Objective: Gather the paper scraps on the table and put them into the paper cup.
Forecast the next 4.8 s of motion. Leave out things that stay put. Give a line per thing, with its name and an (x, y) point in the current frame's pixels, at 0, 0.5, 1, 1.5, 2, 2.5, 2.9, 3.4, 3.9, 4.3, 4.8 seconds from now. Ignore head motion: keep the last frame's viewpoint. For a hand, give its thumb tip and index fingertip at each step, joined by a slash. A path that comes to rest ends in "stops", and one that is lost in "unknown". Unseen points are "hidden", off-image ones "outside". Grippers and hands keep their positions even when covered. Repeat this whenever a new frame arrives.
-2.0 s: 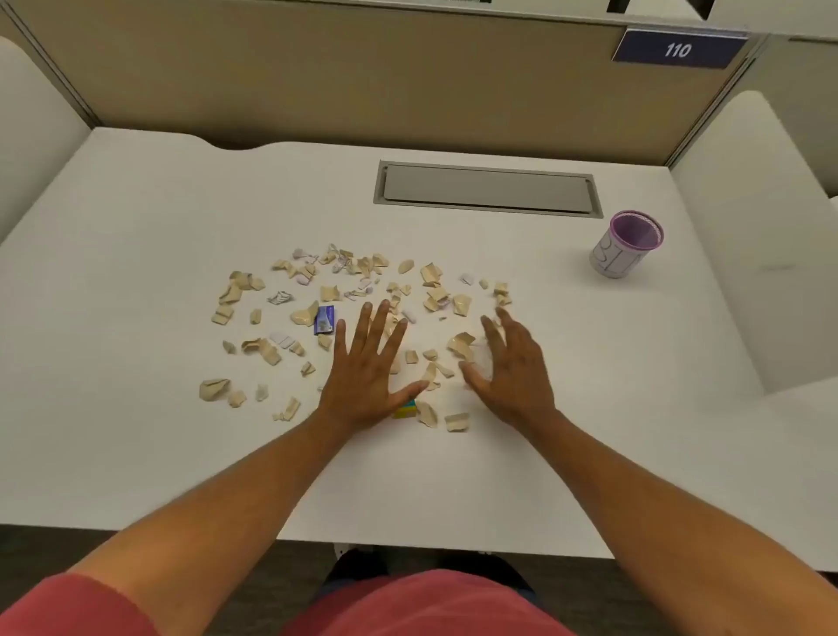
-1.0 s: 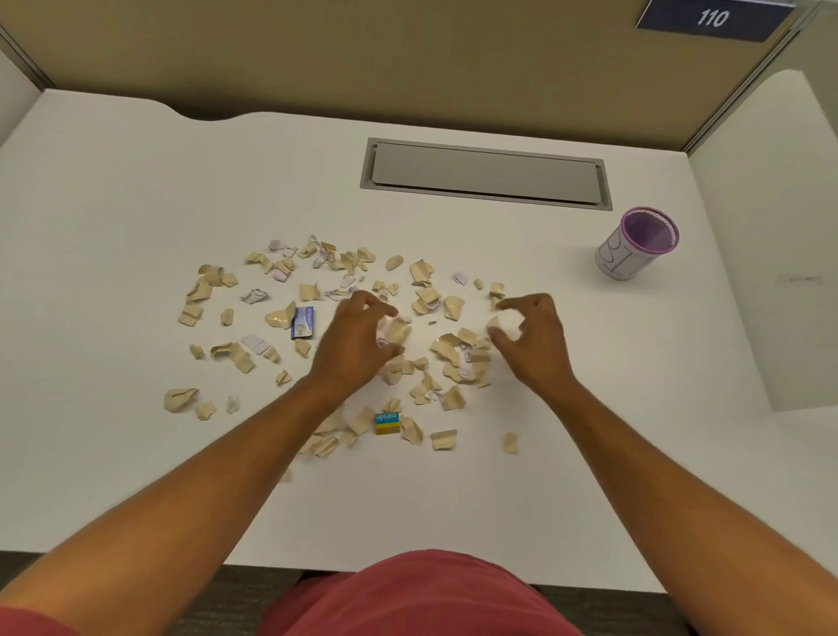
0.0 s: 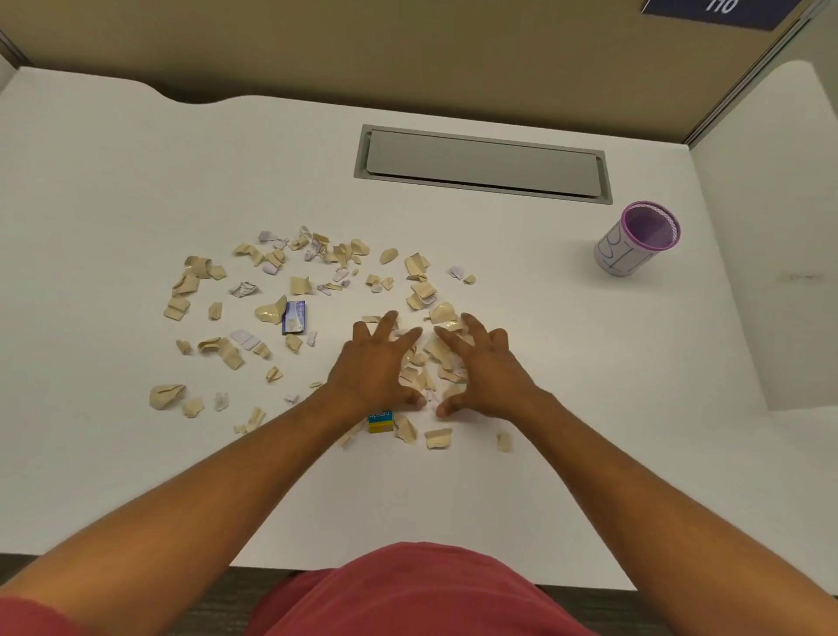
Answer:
bunch of beige paper scraps: (431, 365) (431, 373) (470, 336) (636, 230) (659, 219) (651, 243) (651, 243) hidden hidden hidden hidden
bunch of beige paper scraps: hidden hidden hidden hidden hidden hidden (471, 381) (443, 376) (425, 346) (419, 344) (429, 355)
left hand: (426, 398)/(416, 324) (402, 353)/(411, 343) (466, 326)/(462, 311) (637, 230)/(631, 214) (682, 180)/(663, 186) (695, 176)/(680, 191) (507, 355)/(513, 329) (405, 393)/(410, 348) (387, 327)/(368, 286) (398, 327)/(391, 290) (418, 391)/(392, 310)
right hand: (437, 412)/(441, 324) (467, 374)/(448, 370) (497, 340)/(493, 331) (666, 232)/(663, 227) (675, 199)/(673, 198) (701, 209)/(693, 205) (566, 427)/(566, 388) (458, 415)/(467, 365) (461, 309)/(479, 277) (426, 309)/(417, 284) (432, 400)/(467, 310)

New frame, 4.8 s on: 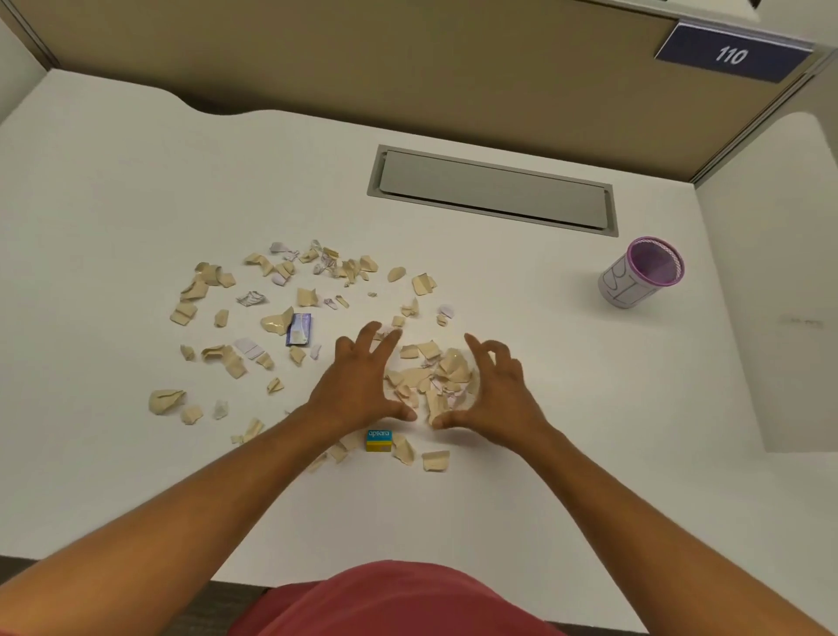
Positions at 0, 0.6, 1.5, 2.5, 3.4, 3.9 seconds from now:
bunch of beige paper scraps: (431, 376) (432, 380) (621, 277) (648, 266) stops
left hand: (418, 412)/(396, 328) (423, 374)/(420, 371) (595, 282)/(589, 276) (652, 210)/(654, 231) (582, 245)/(583, 237) (590, 225)/(590, 225)
right hand: (432, 422)/(471, 334) (454, 385)/(447, 387) (637, 280)/(639, 272) (681, 247)/(682, 236) (675, 302)/(679, 294) (615, 334)/(639, 307)

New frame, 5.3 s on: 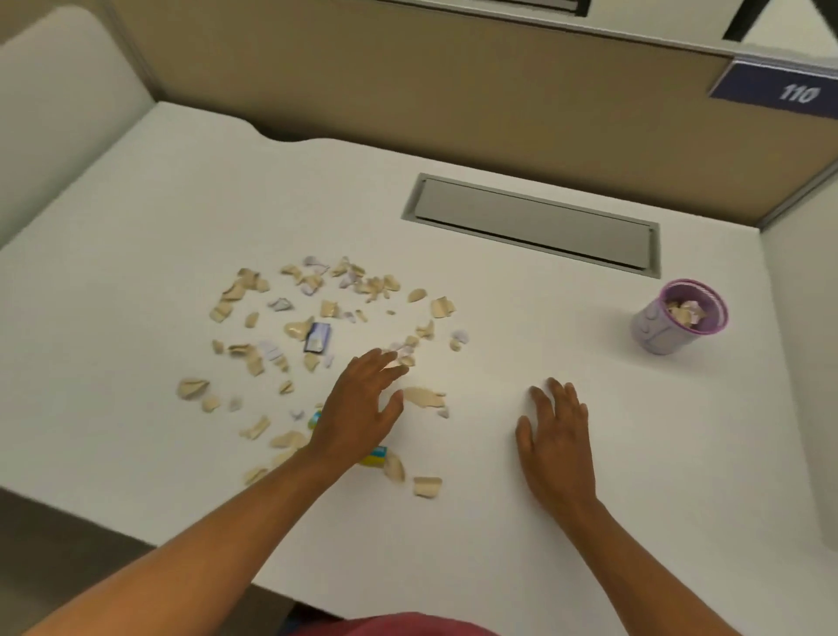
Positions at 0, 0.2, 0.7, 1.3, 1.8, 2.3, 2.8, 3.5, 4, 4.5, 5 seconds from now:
teal and yellow eraser: (375, 456) (375, 456) (375, 456) (375, 456) (375, 456) (385, 451) (398, 453) (416, 455) stops
teal and yellow eraser: (316, 420) (316, 423) (318, 430) (356, 401) (356, 401) (356, 401) (362, 401) (389, 417) (409, 429) stops
bunch of beige paper scraps: hidden hidden (347, 450) (339, 398) (340, 404) (345, 396) (345, 382) (355, 383) (356, 373) (347, 382) (344, 392)
left hand: (400, 393)/(404, 368) (372, 396)/(378, 368) (310, 457)/(328, 413) (285, 443)/(288, 389) (310, 416)/(298, 404) (325, 429)/(331, 411) (335, 463)/(355, 432) (324, 429)/(329, 377) (324, 394)/(327, 352) (330, 415)/(335, 376) (339, 418)/(330, 361)
right hand: (528, 423)/(538, 395) (473, 422)/(480, 396) (407, 481)/(409, 445) (387, 465)/(406, 422) (393, 430)/(399, 408) (373, 453)/(378, 444) (372, 440)/(363, 409) (404, 389)/(401, 373) (419, 329)/(435, 304) (367, 370)/(367, 350) (326, 428)/(359, 357)

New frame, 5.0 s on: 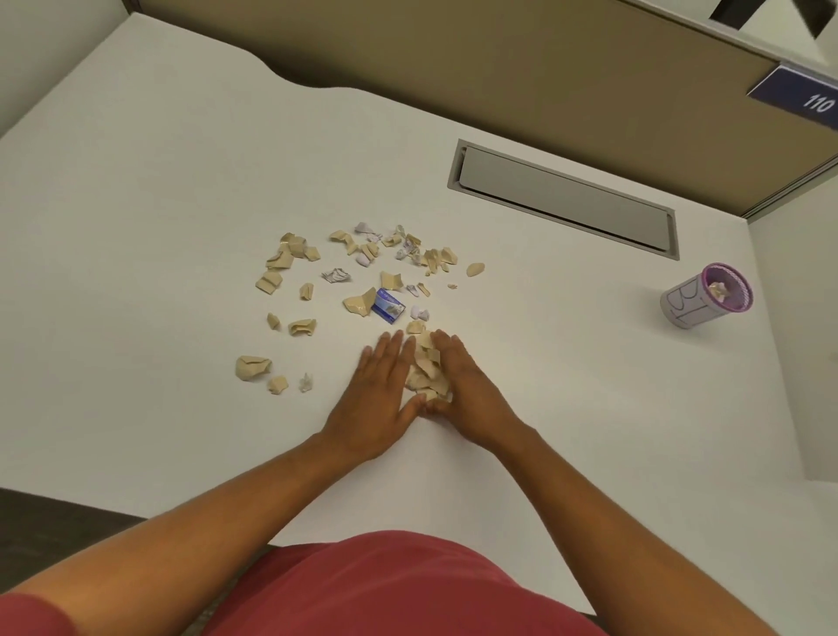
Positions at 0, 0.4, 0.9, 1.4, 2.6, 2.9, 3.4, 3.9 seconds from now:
bunch of beige paper scraps: (427, 368) (436, 375) (437, 383) (521, 344) (763, 286) (745, 283) (710, 282) (694, 284)
left hand: (424, 394)/(408, 336) (426, 406)/(428, 330) (428, 372)/(423, 375) (518, 343)/(512, 336) (763, 304)/(765, 257) (708, 271)/(713, 256) (649, 365)/(631, 314) (648, 364)/(630, 313)
right hand: (413, 405)/(438, 332) (433, 415)/(446, 332) (446, 387)/(439, 386) (550, 356)/(546, 351) (779, 287)/(779, 281) (763, 278)/(759, 277) (730, 293)/(720, 273) (712, 305)/(704, 287)

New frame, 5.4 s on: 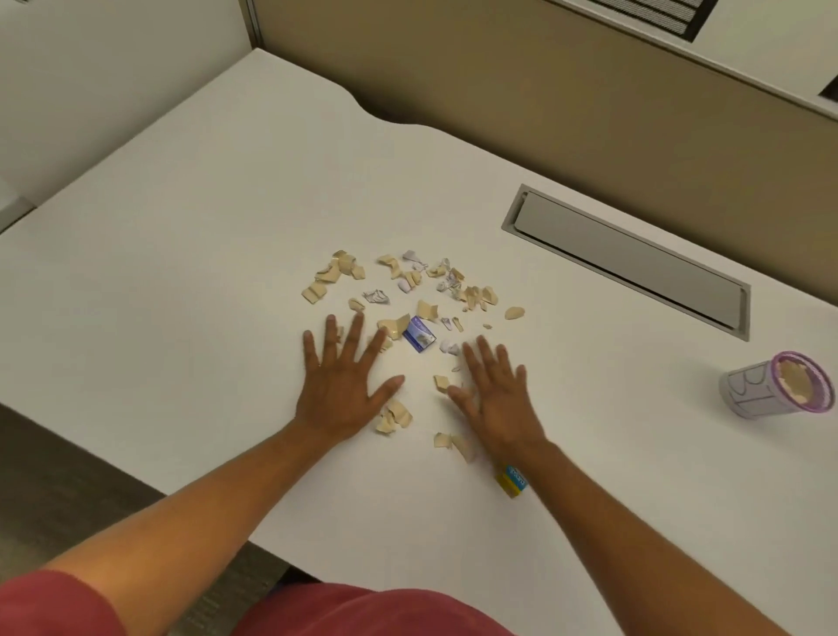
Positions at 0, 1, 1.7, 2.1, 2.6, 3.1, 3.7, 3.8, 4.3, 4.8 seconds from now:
small blue packet: (419, 333) (430, 337) (426, 338) (438, 334) stops
bunch of beige paper scraps: (412, 348) (408, 350) (410, 362) (414, 389) (446, 392) (440, 406) (439, 405) (433, 403) (436, 388) (461, 386)
left hand: (396, 377)/(378, 332) (394, 352)/(395, 312) (403, 350)/(406, 321) (394, 381)/(388, 361) (426, 399)/(417, 358) (419, 418)/(412, 354) (392, 392)/(383, 343) (384, 386)/(379, 344) (390, 387)/(395, 346) (391, 386)/(394, 345)
right hand: (455, 386)/(470, 344) (448, 343)/(445, 311) (431, 337)/(436, 309) (446, 394)/(455, 370) (497, 349)/(502, 321) (471, 405)/(492, 367) (461, 419)/(493, 375) (422, 435)/(459, 366) (445, 424)/(427, 387) (453, 393)/(444, 378)

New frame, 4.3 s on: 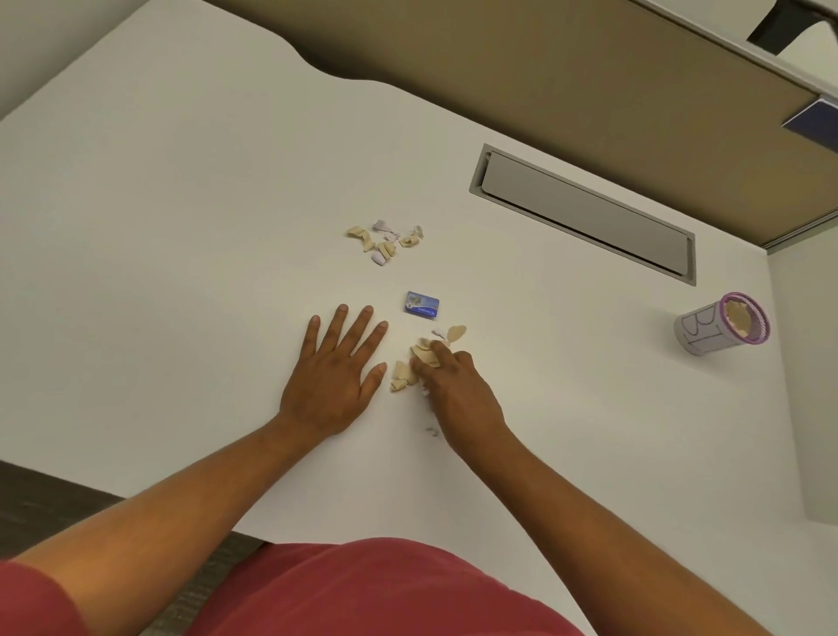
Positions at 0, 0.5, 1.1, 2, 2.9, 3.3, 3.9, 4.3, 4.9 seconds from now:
bunch of beige paper scraps: (424, 359) (451, 356) (621, 396) (756, 316) (752, 315) (737, 313) (739, 312) (766, 315) (766, 315)
small white crumpled paper scrap: hidden hidden hidden hidden (649, 409) (649, 409) (649, 409) (649, 409) (770, 329)
left hand: (379, 364)/(379, 321) (380, 363)/(377, 321) (559, 378)/(565, 344) (638, 412)/(634, 370) (638, 410)/(635, 369) (635, 410)/(634, 369) (634, 411)/(635, 368) (638, 418)/(632, 369) (640, 419)/(634, 369)
right hand: (437, 393)/(415, 360) (444, 362)/(433, 349) (615, 392)/(605, 375) (759, 331)/(743, 312) (765, 314)/(760, 300) (738, 322)/(733, 314) (740, 331)/(734, 321) (669, 392)/(667, 381) (768, 331)/(780, 332)

